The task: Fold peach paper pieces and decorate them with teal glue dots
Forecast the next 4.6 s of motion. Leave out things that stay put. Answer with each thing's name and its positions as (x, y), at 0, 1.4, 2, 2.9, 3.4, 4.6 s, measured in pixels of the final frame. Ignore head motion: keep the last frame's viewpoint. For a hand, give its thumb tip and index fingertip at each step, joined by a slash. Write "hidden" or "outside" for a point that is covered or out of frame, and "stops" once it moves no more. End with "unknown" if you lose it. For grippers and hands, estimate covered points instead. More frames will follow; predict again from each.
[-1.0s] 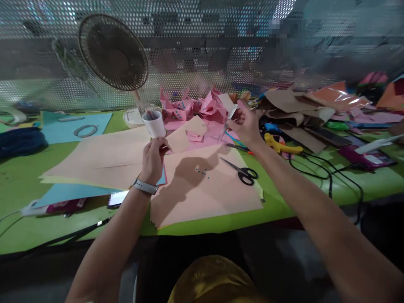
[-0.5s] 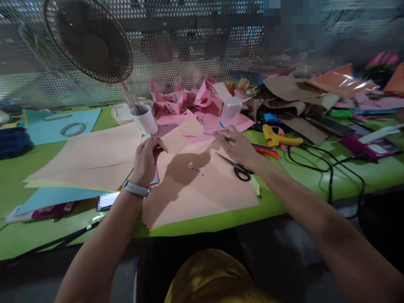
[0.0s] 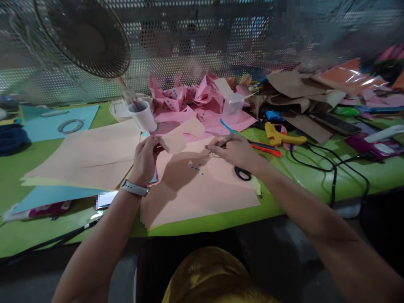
folded peach paper piece: (183, 134) (188, 140) (189, 140) (189, 141) (197, 147) (206, 155)
metal tweezers: (219, 146) (223, 159) (225, 156) (222, 159) (240, 157) (231, 172)
left hand: (160, 138)/(162, 143) (166, 142)/(168, 146) (166, 142)/(168, 146) (168, 142)/(170, 147) (180, 149)/(182, 157) (195, 165)/(191, 167)
right hand: (208, 145)/(213, 152) (208, 163)/(206, 163) (209, 160)/(208, 161) (208, 162)/(207, 161) (220, 156)/(216, 155) (211, 174)/(205, 171)

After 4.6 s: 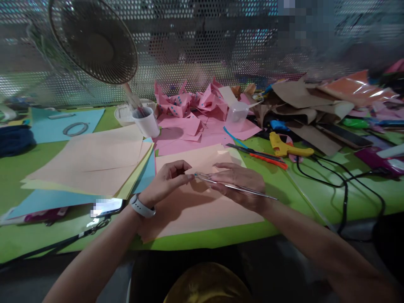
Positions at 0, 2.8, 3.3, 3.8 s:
folded peach paper piece: (208, 166) (183, 162) (185, 166) (189, 169)
metal tweezers: (235, 186) (224, 170) stops
small teal dot: (196, 175) (168, 160) (168, 161) (169, 164)
left hand: (197, 176)/(193, 177) (164, 142)/(168, 158) (165, 143)/(169, 159) (165, 143)/(170, 163)
right hand: (213, 187)/(207, 185) (244, 160)/(228, 153) unknown

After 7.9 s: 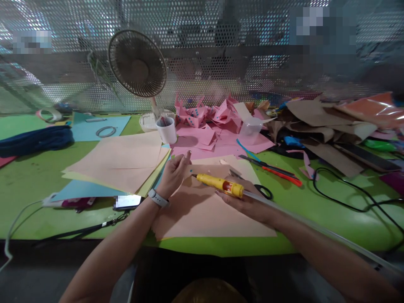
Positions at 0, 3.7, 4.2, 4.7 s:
folded peach paper piece: (208, 171) (199, 165) stops
metal tweezers: (237, 175) (237, 175) (236, 183) (245, 157)
yellow hot glue gun: (221, 184) (290, 161) (288, 166) (288, 166)
left hand: (192, 152)/(189, 169) (182, 146)/(183, 161) (180, 145)/(182, 159) (178, 145)/(181, 161)
right hand: (219, 194)/(227, 196) (298, 166)/(291, 158) (239, 189)/(243, 193) (253, 147)/(258, 150)

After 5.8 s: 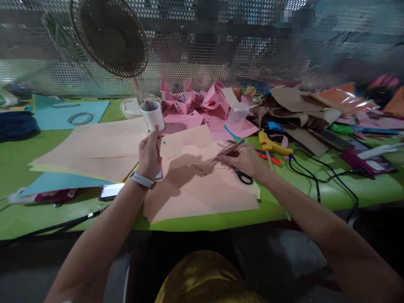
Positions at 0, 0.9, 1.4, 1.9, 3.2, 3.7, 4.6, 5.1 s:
folded peach paper piece: (184, 141) (186, 142) (187, 143) (187, 144) (204, 153) stops
metal tweezers: (229, 151) (220, 154) (220, 154) (222, 154) (229, 140) stops
small teal dot: (164, 142) (167, 143) (168, 144) (169, 144) (193, 156) stops
left hand: (159, 125)/(162, 139) (163, 127)/(166, 140) (164, 127)/(166, 141) (165, 128)/(166, 144) (194, 164)/(192, 157) (195, 164)/(192, 158) stops
right hand: (215, 158)/(218, 160) (209, 156)/(211, 157) (209, 158)/(210, 159) (211, 157)/(212, 159) (216, 143)/(217, 147) (214, 146)/(215, 151) (214, 148)/(214, 151) (216, 146)/(217, 148)

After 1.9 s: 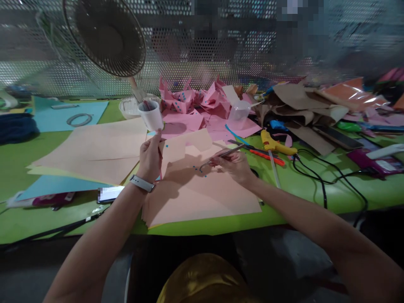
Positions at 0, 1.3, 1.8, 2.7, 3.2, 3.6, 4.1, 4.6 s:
folded peach paper piece: (186, 145) (203, 155) stops
metal tweezers: (222, 156) (229, 137) (231, 139) (233, 137) (234, 136) (235, 135) (235, 134) (239, 132)
small teal dot: (167, 146) (191, 158) stops
left hand: (163, 129)/(164, 145) (193, 166)/(191, 159) (194, 166)/(191, 160) (195, 166)/(190, 161) stops
right hand: (211, 159)/(212, 160) (215, 144)/(216, 149) (213, 148)/(215, 153) stops

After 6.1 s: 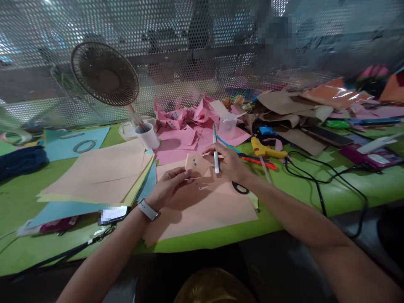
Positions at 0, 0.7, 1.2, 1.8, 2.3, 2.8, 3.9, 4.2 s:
folded peach paper piece: (201, 166) (175, 143) (174, 143) (178, 146) (179, 149) (183, 150) stops
metal tweezers: (215, 150) (219, 162) (206, 177) (206, 177) (206, 177) hidden hidden hidden
yellow hot glue gun: (264, 150) (264, 150) (269, 143) (274, 134) (206, 155) (203, 163) stops
small teal dot: (194, 160) (160, 146) (159, 145) (162, 146) (164, 148) (169, 148) stops
small teal dot: (194, 164) (163, 148) (161, 148) (164, 148) (167, 151) (171, 152) stops
left hand: (191, 173)/(193, 173) (164, 156)/(163, 156) (164, 156)/(162, 156) (165, 157)/(165, 157) (167, 159)/(169, 159) (171, 160)/(172, 161) (174, 161)/(176, 160) (173, 161)/(175, 160)
right hand: (202, 158)/(204, 156) (218, 165)/(214, 166) (253, 150)/(243, 143) (275, 145)/(275, 130) (198, 167)/(198, 163) (197, 173)/(198, 171) stops

